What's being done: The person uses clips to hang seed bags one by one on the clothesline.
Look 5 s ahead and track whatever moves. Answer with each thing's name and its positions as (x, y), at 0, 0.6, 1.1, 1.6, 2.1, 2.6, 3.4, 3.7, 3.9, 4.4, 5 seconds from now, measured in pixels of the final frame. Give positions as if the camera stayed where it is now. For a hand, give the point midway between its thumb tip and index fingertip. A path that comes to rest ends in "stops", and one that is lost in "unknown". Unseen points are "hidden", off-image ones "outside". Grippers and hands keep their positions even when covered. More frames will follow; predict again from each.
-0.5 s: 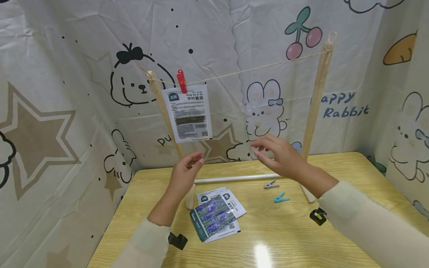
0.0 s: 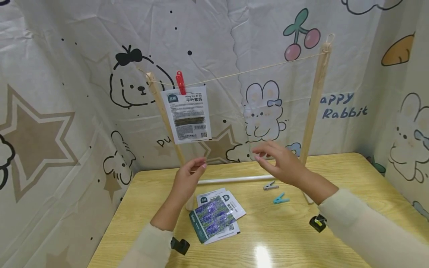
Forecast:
left hand: (206, 161) (207, 165) (208, 168) (209, 171) (210, 177) (212, 184) (213, 193) (214, 195) (215, 197) (214, 199) (214, 205)
right hand: (253, 156) (256, 163) (258, 166) (262, 167) (265, 171) (267, 176) (270, 184) (272, 186) (272, 187) (276, 189) (278, 191)

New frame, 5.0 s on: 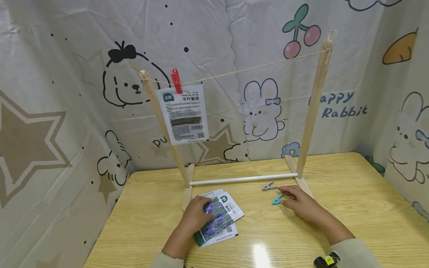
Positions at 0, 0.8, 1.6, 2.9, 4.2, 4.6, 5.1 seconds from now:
lavender seed packet: (216, 219) (215, 219) (214, 221) (217, 216) (221, 209) (221, 205) (222, 203)
left hand: (212, 206) (211, 207) (207, 203) (208, 201) (209, 197) stops

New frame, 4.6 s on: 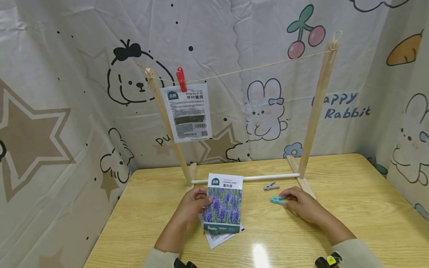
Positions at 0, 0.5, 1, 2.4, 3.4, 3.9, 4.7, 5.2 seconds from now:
lavender seed packet: (223, 204) (224, 202) (224, 199) (222, 190) (222, 182) (223, 177) (224, 171) (222, 166)
light blue clothespin: (278, 200) (278, 199) (278, 199) (278, 194) (276, 190) (276, 189) (280, 185) (281, 182)
left hand: (211, 195) (212, 193) (211, 191) (209, 185) (209, 178) (209, 173) (209, 168) (207, 163)
right hand: (278, 197) (278, 196) (279, 196) (279, 192) (278, 189) (279, 187) (283, 184) (282, 181)

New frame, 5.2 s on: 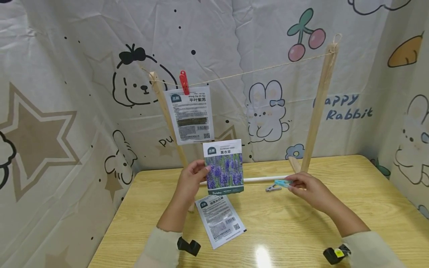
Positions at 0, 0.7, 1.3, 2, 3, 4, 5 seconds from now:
lavender seed packet: (224, 167) (222, 162) (223, 159) (223, 155) (225, 150) (225, 145) (227, 138)
light blue clothespin: (283, 183) (284, 178) (286, 174) (288, 167) (291, 155) (292, 140) (291, 126)
left hand: (209, 164) (207, 159) (208, 156) (207, 152) (208, 146) (210, 143) (210, 137)
right hand: (284, 182) (286, 177) (287, 174) (290, 167) (293, 156) (294, 143) (294, 129)

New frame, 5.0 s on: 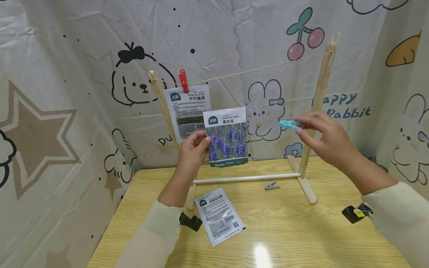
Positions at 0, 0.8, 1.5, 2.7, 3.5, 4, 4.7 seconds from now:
lavender seed packet: (227, 137) (227, 134) (227, 132) (227, 124) (225, 121) (226, 119) (226, 116)
light blue clothespin: (290, 124) (289, 114) (288, 100) (276, 83) (266, 73) (257, 66) (245, 62)
left hand: (210, 136) (210, 132) (210, 129) (211, 123) (208, 120) (208, 118) (209, 116)
right hand: (293, 128) (294, 118) (295, 104) (284, 86) (267, 69) (256, 59) (242, 54)

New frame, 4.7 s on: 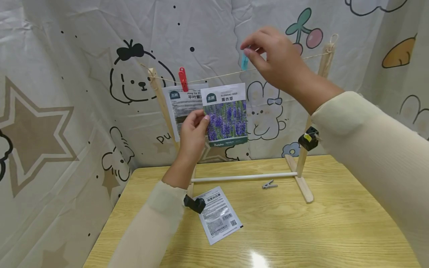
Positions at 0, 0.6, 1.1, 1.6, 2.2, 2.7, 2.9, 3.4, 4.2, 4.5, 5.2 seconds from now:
light blue clothespin: (245, 61) (237, 61) (231, 63) (229, 67) (229, 74) stops
right hand: (242, 53) (233, 54) (230, 55) (227, 60) (226, 66) (226, 68) (226, 69) (226, 71) (224, 72) (226, 72) (238, 72)

